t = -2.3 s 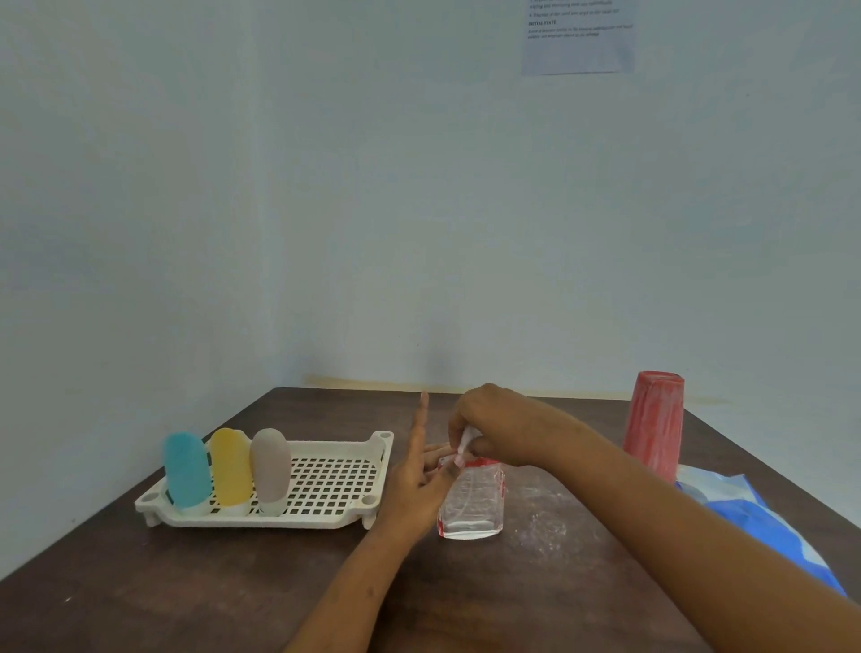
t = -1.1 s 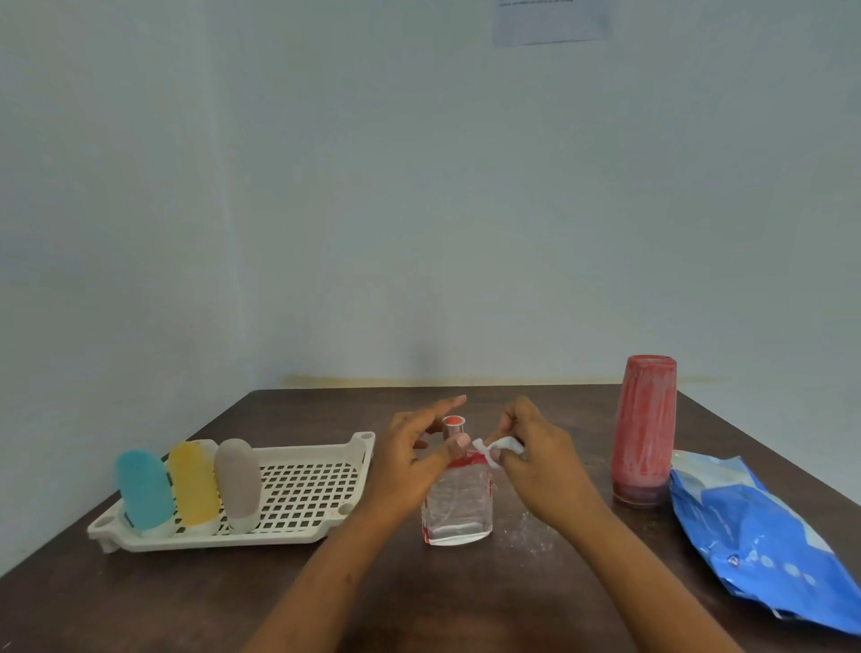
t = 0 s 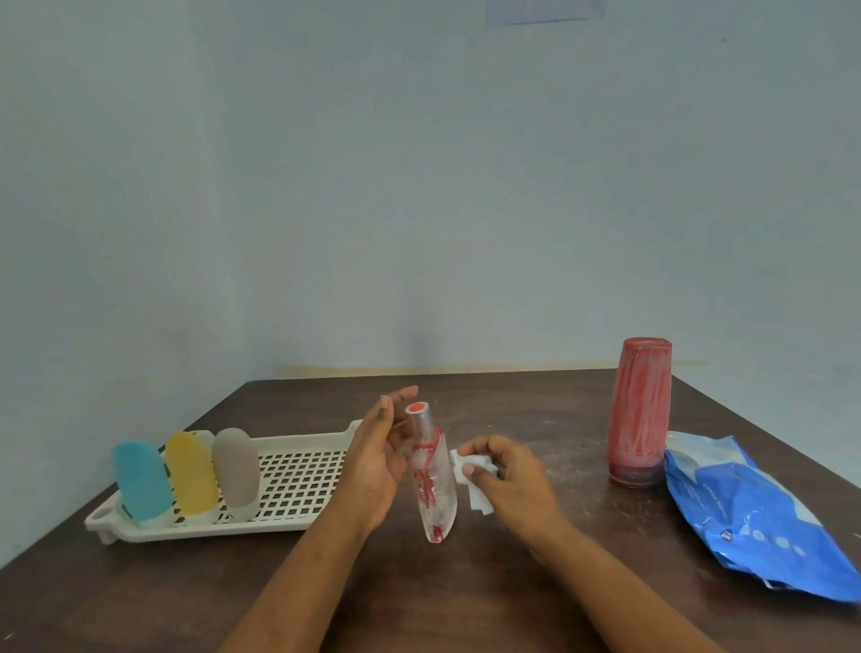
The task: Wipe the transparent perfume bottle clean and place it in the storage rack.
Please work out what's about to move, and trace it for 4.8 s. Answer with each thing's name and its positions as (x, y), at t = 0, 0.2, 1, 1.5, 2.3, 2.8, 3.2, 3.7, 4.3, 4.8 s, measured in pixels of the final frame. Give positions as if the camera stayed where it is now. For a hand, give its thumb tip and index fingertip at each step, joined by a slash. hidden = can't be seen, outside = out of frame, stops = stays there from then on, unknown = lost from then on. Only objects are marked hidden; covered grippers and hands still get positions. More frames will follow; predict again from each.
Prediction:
clear red-tinted perfume bottle: (433, 482) (447, 484) (441, 485) (440, 492) (443, 493) (444, 496) (436, 489) stops
white wet wipe: (475, 477) (484, 475) (489, 461) (496, 435) (444, 410) (437, 422) (428, 419) (447, 427) (458, 417) (465, 440)
left hand: (393, 399)/(421, 394) (439, 421)/(459, 406) (436, 438)/(450, 422) (477, 469)/(461, 424) (474, 483)/(436, 386) (480, 481)/(424, 378) (470, 473)/(421, 384) (459, 462)/(419, 390) (447, 447)/(415, 392) (437, 442)/(423, 388)
right hand: (464, 462)/(459, 453) (472, 454)/(468, 445) (477, 446)/(476, 434) (488, 425)/(490, 411) (450, 398)/(435, 398) (416, 452)/(413, 452) (418, 424)/(406, 419) (434, 438)/(427, 424) (450, 422)/(444, 411) (457, 434)/(441, 429)

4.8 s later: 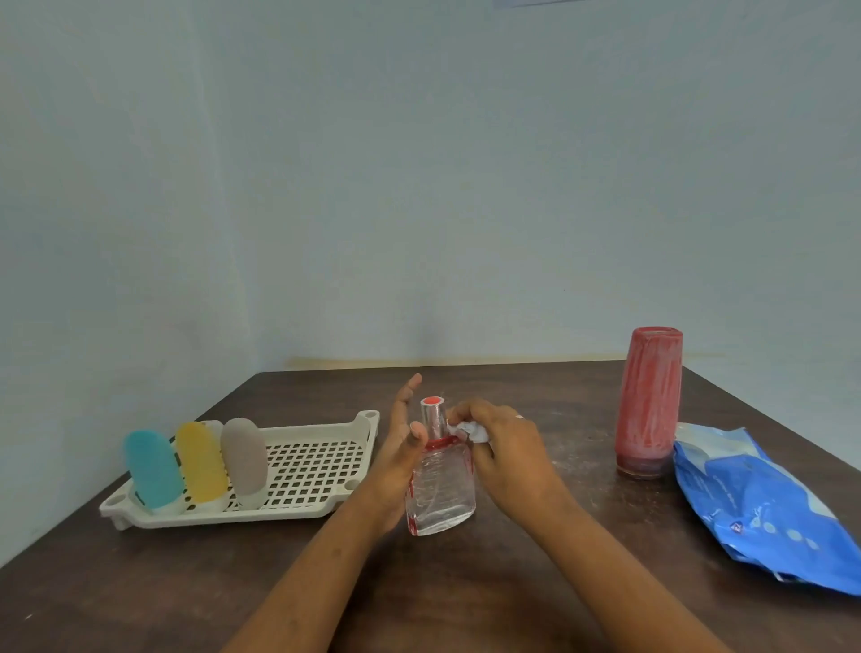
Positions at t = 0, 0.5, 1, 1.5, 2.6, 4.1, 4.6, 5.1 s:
white wet wipe: (471, 431) (486, 460) (489, 494) (489, 461) (418, 461) (468, 418) (435, 441) (404, 459)
left hand: (443, 432)/(429, 379) (437, 427)/(464, 422) (427, 424)/(464, 422) (429, 428)/(461, 401) (409, 396)/(480, 421) (387, 400)/(451, 423) (392, 400)/(450, 429) (389, 397)/(456, 421)
right hand: (463, 424)/(447, 419) (471, 451)/(471, 451) (474, 489)/(481, 487) (475, 452)/(479, 448) (431, 504)/(413, 496) (464, 415)/(454, 410) (451, 442)/(422, 432) (434, 467)/(402, 457)

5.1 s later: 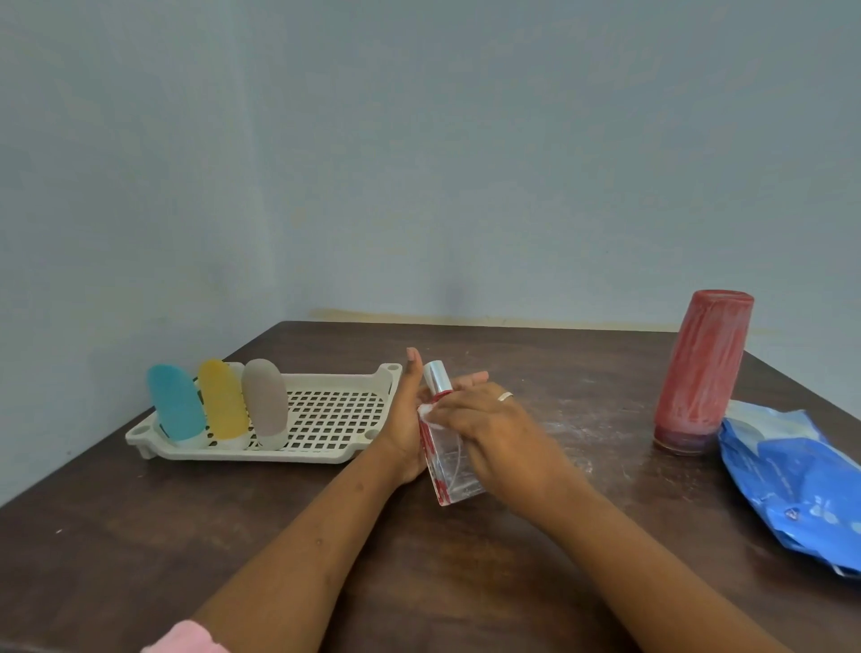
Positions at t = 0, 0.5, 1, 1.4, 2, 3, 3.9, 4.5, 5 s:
white wet wipe: (428, 413) (429, 417) (492, 407) (451, 408) (466, 408) (463, 414) (478, 401) (509, 442) (523, 482)
left hand: (415, 349)/(482, 380) (416, 350)/(483, 383) (421, 354)/(480, 382) (424, 348)/(483, 384) (423, 351)/(483, 388) (428, 353)/(485, 395) (437, 353)/(480, 391) (433, 359)/(483, 398) (433, 352)/(481, 398)
right hand: (459, 424)/(426, 411) (453, 429)/(428, 422) (486, 404)/(476, 404) (467, 410)/(445, 403) (483, 406)/(460, 406) (478, 411)/(462, 416) (479, 399)/(459, 387) (500, 431)/(485, 427) (504, 472)/(500, 470)

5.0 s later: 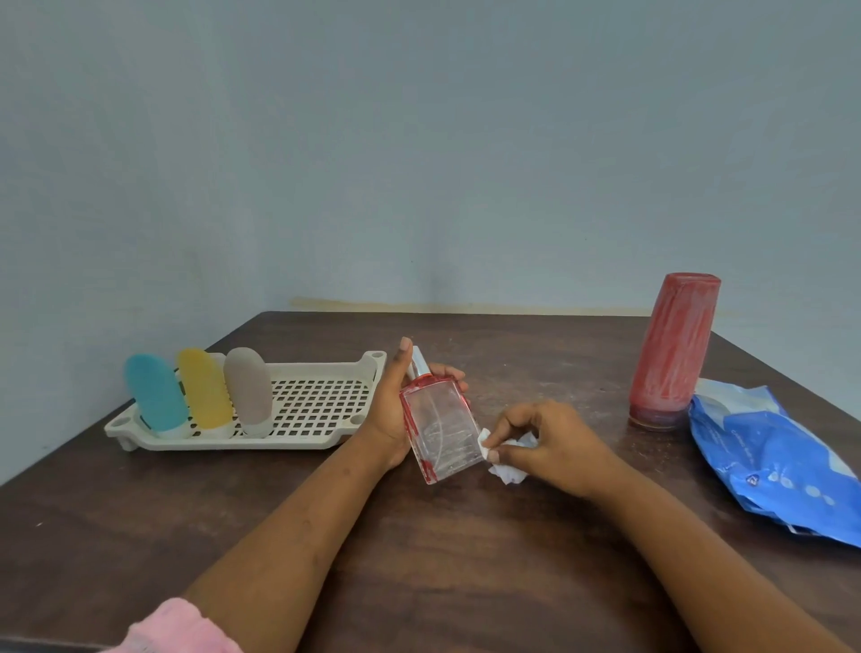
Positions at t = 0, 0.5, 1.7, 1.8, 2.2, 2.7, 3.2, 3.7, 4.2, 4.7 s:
white wet wipe: (504, 459) (497, 456) (421, 452) (446, 446) (446, 442) (447, 438) (460, 408) (484, 394) (508, 443) (502, 449)
left hand: (416, 336)/(464, 381) (415, 340)/(456, 380) (428, 341)/(468, 383) (427, 343)/(467, 382) (428, 343)/(466, 385) (427, 346)/(463, 384) (433, 346)/(462, 383) (441, 350)/(467, 378) (429, 348)/(453, 379) (408, 331)/(445, 365)
right hand: (486, 451)/(483, 448) (477, 448)/(470, 446) (455, 458)/(422, 462) (480, 449)/(448, 457) (463, 441)/(435, 435) (461, 433)/(436, 428) (475, 409)/(454, 397) (474, 397)/(460, 366) (492, 438)/(484, 432) (485, 450)/(496, 440)

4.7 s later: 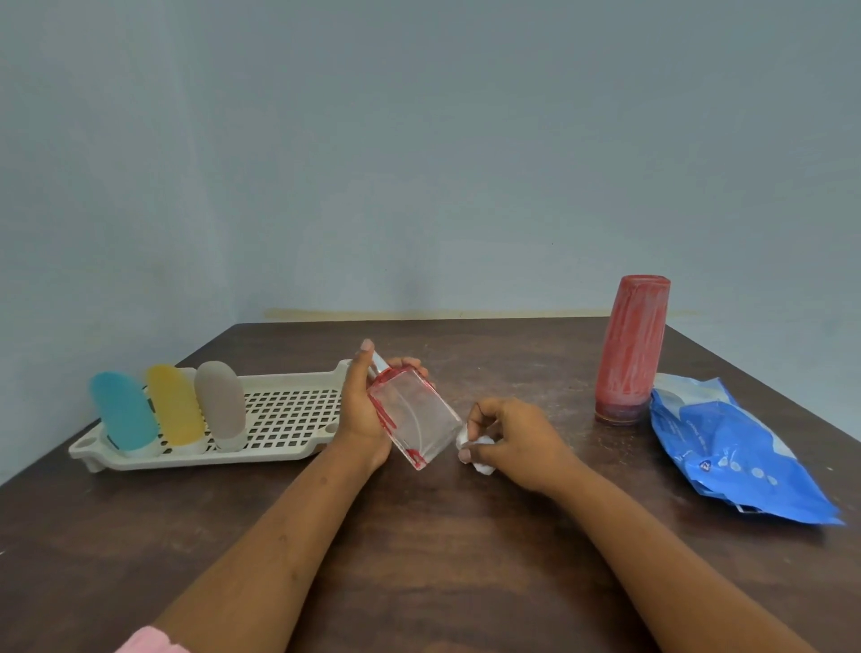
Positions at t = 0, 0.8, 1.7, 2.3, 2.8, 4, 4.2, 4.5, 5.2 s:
clear red-tinted perfume bottle: (412, 413) (398, 395) (399, 399) (399, 397) (402, 401) (436, 391) (439, 393) (425, 398) (421, 420)
white wet wipe: (475, 450) (463, 413) (468, 414) (430, 475) (441, 464) (465, 438) (474, 435) (471, 444) (469, 464)
left hand: (380, 338)/(418, 370) (336, 342)/(390, 356) (340, 337)/(400, 355) (341, 337)/(395, 352) (355, 340)/(396, 352) (416, 356)/(419, 381) (413, 351)/(403, 397) (352, 332)/(421, 352) (339, 347)/(442, 351)
right hand: (459, 452)/(469, 441) (447, 409)/(454, 397) (453, 415)/(460, 406) (418, 472)/(423, 460) (429, 473)/(434, 425) (451, 421)/(454, 413) (462, 416)/(454, 426) (464, 435)/(452, 435) (458, 457)/(445, 428)

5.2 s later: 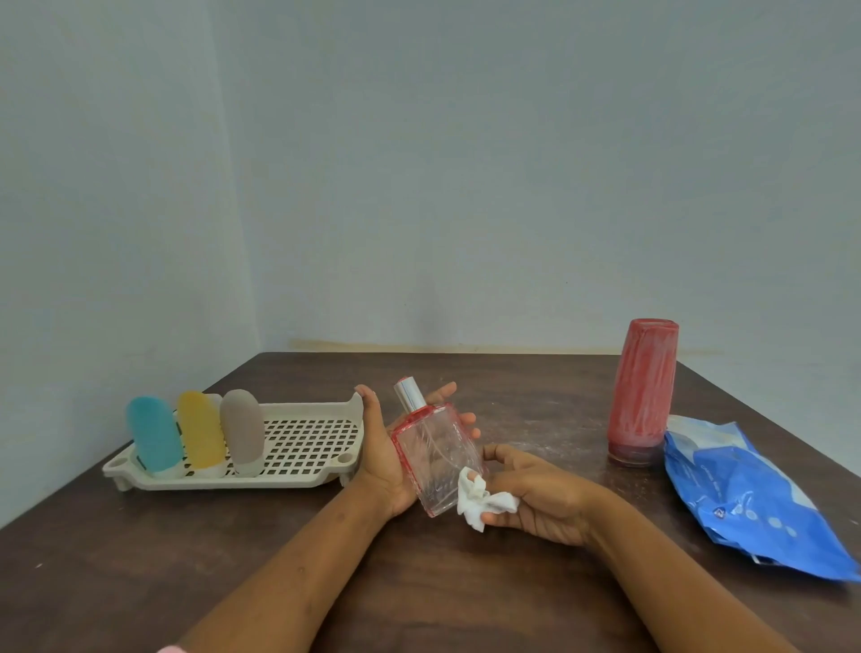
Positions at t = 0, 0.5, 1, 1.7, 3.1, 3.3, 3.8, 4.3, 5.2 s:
white wet wipe: (480, 499) (498, 512) (510, 470) (484, 492) (490, 476) (478, 474) (481, 470) (480, 466) (478, 460)
left hand: (360, 381)/(456, 386) (364, 383)/(465, 401) (369, 381)/(467, 407) (372, 380)/(455, 411) (383, 379)/(455, 413) (384, 381)/(455, 413) (387, 380)/(457, 415) stops
right hand: (469, 492)/(458, 463) (487, 496)/(472, 458) (501, 462)/(497, 449) (475, 480)/(469, 479) (493, 468)/(490, 480) (479, 462)/(472, 470) (485, 463)/(473, 469) (451, 490)/(434, 487) (490, 462)/(462, 459)

